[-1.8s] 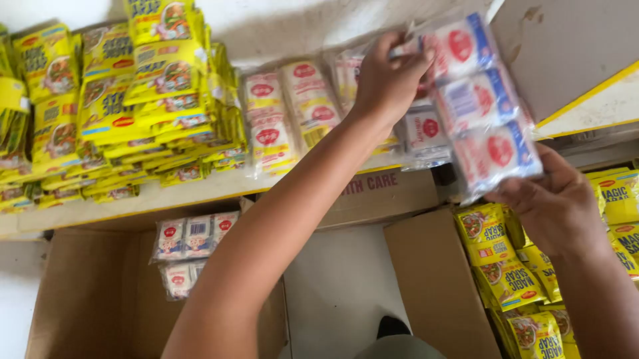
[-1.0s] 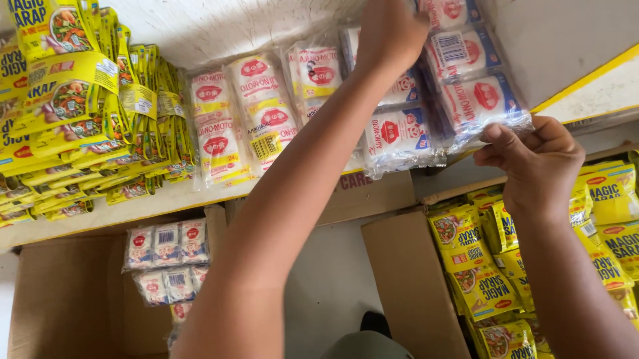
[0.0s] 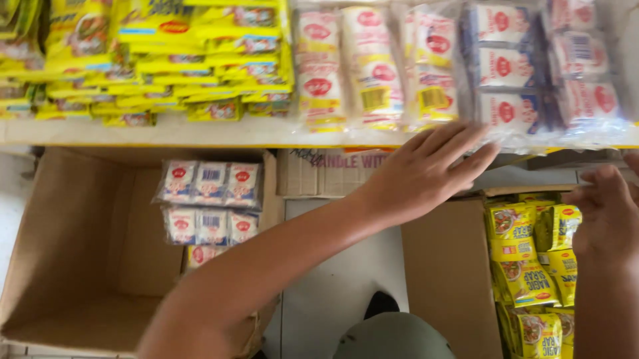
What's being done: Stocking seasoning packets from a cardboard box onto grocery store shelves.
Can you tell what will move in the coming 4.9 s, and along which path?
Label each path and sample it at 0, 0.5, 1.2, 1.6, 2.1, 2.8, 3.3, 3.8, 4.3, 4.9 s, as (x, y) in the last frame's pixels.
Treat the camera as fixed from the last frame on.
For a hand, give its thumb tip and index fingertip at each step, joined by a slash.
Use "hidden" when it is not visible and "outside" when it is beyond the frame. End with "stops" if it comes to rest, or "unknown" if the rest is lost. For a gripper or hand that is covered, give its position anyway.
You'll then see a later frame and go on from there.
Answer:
blue-and-white Ajinomoto sachet pack: (210, 183) (210, 183) (235, 172) (225, 179) (226, 186) (217, 190) (251, 213) (279, 223) (384, 197) (522, 20)
left hand: (463, 174)/(487, 144) (213, 191)/(215, 185) (184, 185)/(189, 187) (182, 185)/(188, 186) (187, 186)/(180, 181) (166, 185)/(166, 180) (188, 181)/(197, 176) (216, 181)/(228, 178) (327, 147)/(338, 139) outside
right hand: (608, 171)/(626, 157) (331, 206)/(326, 194) (257, 201)/(254, 182) (251, 193)/(252, 153) (257, 206)/(258, 174) (261, 213)/(260, 183) (296, 233)/(292, 216) (327, 256)/(316, 237) (423, 256)/(407, 224) (535, 116)/(567, 76)

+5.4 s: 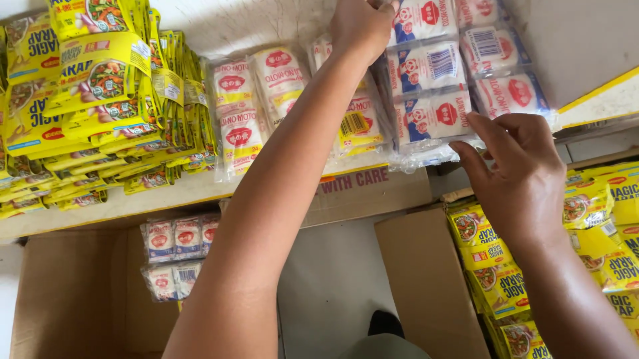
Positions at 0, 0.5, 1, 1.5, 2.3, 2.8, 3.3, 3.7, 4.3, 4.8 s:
blue-and-white Ajinomoto sachet pack: (215, 346) (215, 346) (215, 346) (215, 346) (215, 346) (211, 338) (210, 334) (204, 338) (173, 345) (164, 340)
left hand: (392, 0)/(385, 8) (393, 4)/(378, 14) (340, 84)/(350, 79) (153, 284)/(166, 276) (190, 320)/(189, 311) (199, 342)/(188, 339) (196, 328)/(187, 322) (187, 340)/(198, 318) outside/(169, 340) outside/(156, 332)
right hand: (455, 145)/(471, 115) (450, 147)/(441, 134) (425, 202)/(424, 182) (256, 313)/(244, 301) (225, 325)/(216, 325) (235, 321)/(222, 311) (231, 325)/(222, 312) (221, 318)/(209, 297) (221, 348)/(204, 325) (218, 341)/(212, 317)

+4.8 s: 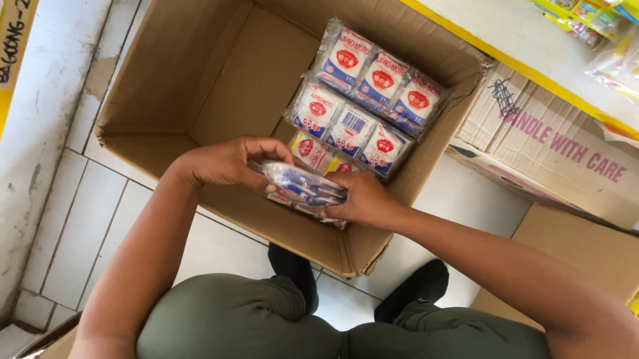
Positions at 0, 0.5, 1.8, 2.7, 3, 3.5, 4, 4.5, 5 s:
blue-and-white Ajinomoto sachet pack: (300, 184) (320, 187) (466, 231) outside outside outside outside stops
left hand: (270, 192)/(291, 170) (268, 146)/(284, 124) (505, 185)/(503, 160) outside outside outside outside (348, 148)/(355, 144) (290, 162)/(286, 151)
right hand: (325, 215)/(323, 188) (349, 225)/(329, 185) (493, 321)/(470, 252) outside outside outside outside (453, 247)/(437, 230) (330, 201)/(317, 195)

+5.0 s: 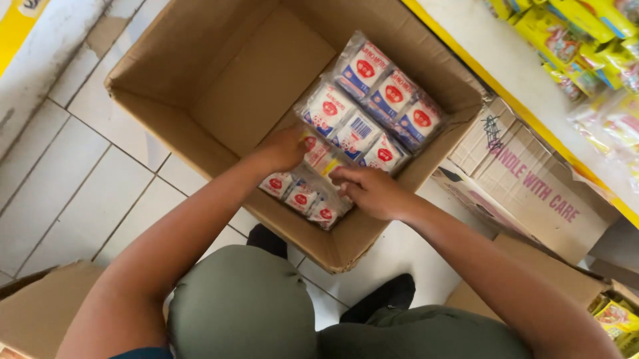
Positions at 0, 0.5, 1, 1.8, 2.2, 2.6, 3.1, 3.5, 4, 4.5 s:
yellow-and-white Ajinomoto sachet pack: (324, 161) (321, 161) (317, 169) (344, 146) (388, 151) (511, 158) outside outside outside outside
left hand: (304, 146)/(300, 136) (311, 153)/(308, 143) (305, 166)/(313, 152) (309, 125)/(319, 118) (354, 119)/(356, 107) (451, 126)/(452, 89) outside outside outside outside
right hand: (345, 188)/(331, 180) (340, 182)/(336, 163) (335, 191)/(337, 151) (351, 191)/(345, 166) (387, 192)/(372, 171) (485, 228)/(467, 181) outside outside outside outside

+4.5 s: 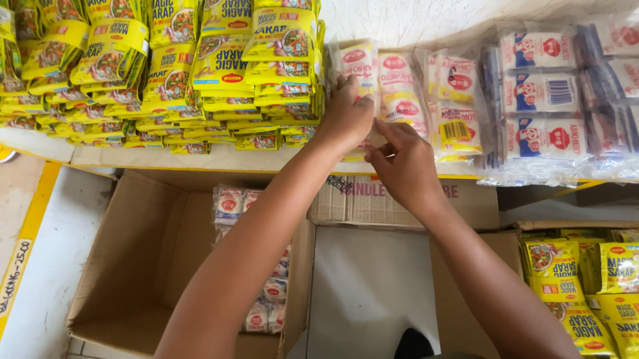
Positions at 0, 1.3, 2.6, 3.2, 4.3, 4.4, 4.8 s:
yellow-and-white Ajinomoto sachet pack: (356, 92) hidden hidden (354, 79) stops
blue-and-white Ajinomoto sachet pack: hidden (248, 275) (231, 273) (249, 254) (500, 128) (522, 111) (539, 41)
left hand: (367, 97)/(351, 76) (229, 280)/(222, 275) (193, 256)/(208, 251) (205, 239)/(223, 224) (472, 113)/(473, 80) (493, 92)/(490, 64) (517, 31)/(507, 21)
right hand: (370, 153)/(376, 118) (267, 275)/(257, 266) (261, 275)/(257, 269) (276, 257)/(272, 251) (530, 154)/(512, 145) (556, 138)/(544, 119) (554, 93)/(583, 46)

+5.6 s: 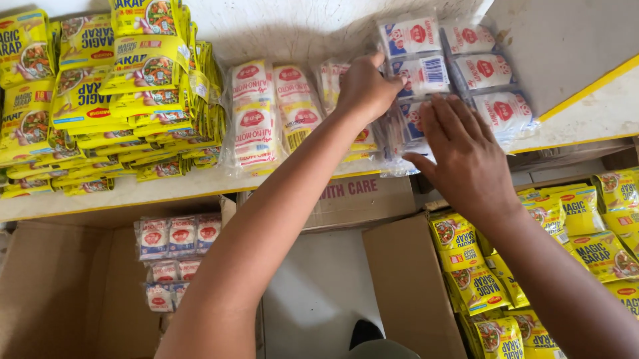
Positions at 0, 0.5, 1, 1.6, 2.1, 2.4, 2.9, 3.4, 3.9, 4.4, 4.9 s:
blue-and-white Ajinomoto sachet pack: (420, 77) (430, 77) hidden hidden hidden hidden hidden hidden hidden (406, 79) (406, 79)
blue-and-white Ajinomoto sachet pack: hidden hidden (150, 314) (194, 288) (192, 290) (196, 292) (166, 285) (153, 285) (171, 281) (295, 200) (470, 42)
left hand: (404, 79)/(394, 68) (404, 86)/(398, 104) (162, 278)/(185, 267) (171, 292)/(174, 286) (179, 296)/(170, 283) (181, 299)/(174, 303) (140, 288)/(148, 277) (128, 291)/(138, 279) (140, 283)/(154, 272) (248, 181)/(265, 180) (435, 15)/(435, 25)
right hand: (407, 157)/(427, 106) (415, 162)/(431, 113) (253, 277)/(241, 257) (210, 271)/(203, 265) (211, 282)/(211, 268) (217, 282)/(219, 272) (192, 273)/(197, 272) (193, 293)/(193, 281) (215, 299)/(219, 288) (362, 254)/(356, 209) (512, 123)/(526, 96)

